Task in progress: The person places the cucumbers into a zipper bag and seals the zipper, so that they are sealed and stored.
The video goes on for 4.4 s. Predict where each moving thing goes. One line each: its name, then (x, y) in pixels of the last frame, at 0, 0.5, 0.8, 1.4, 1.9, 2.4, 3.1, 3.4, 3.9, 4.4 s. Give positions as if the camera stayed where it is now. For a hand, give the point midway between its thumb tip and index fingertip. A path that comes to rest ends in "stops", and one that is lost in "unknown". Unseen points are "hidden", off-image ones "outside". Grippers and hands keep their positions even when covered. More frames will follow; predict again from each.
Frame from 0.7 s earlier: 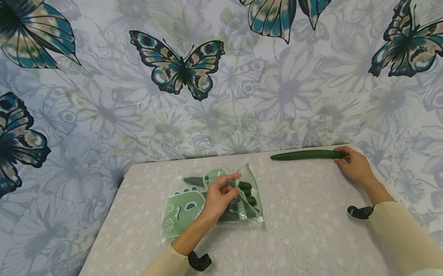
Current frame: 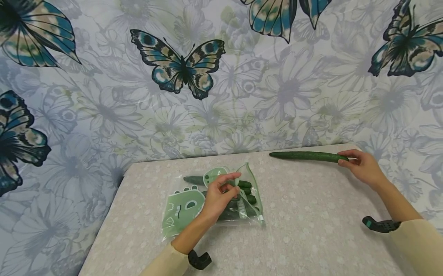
long green cucumber: (309, 156) (309, 157) (307, 155) (294, 175) (263, 179) (237, 178) (218, 181) (217, 181) hidden hidden
left hand: (234, 181) (235, 182) (235, 182) (236, 181) (237, 180) (238, 180) (237, 179) (237, 179) (238, 179) (250, 178)
right hand: (332, 158) (335, 162) (338, 163) (330, 176) (292, 180) (262, 178) (239, 179) (241, 181) (249, 181) (267, 191)

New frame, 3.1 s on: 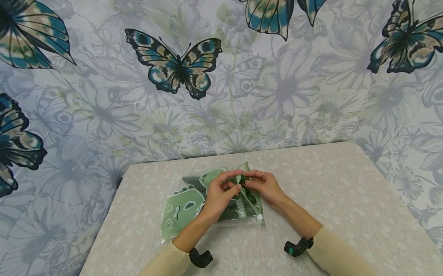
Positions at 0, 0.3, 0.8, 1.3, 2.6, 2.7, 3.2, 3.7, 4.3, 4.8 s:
left hand: (236, 179) (236, 180) (237, 179) (249, 178) (248, 227) (248, 226) (248, 218) stops
right hand: (238, 179) (240, 181) (248, 181) (266, 190) (259, 221) (258, 220) (255, 216) (254, 209) (254, 206) (252, 205)

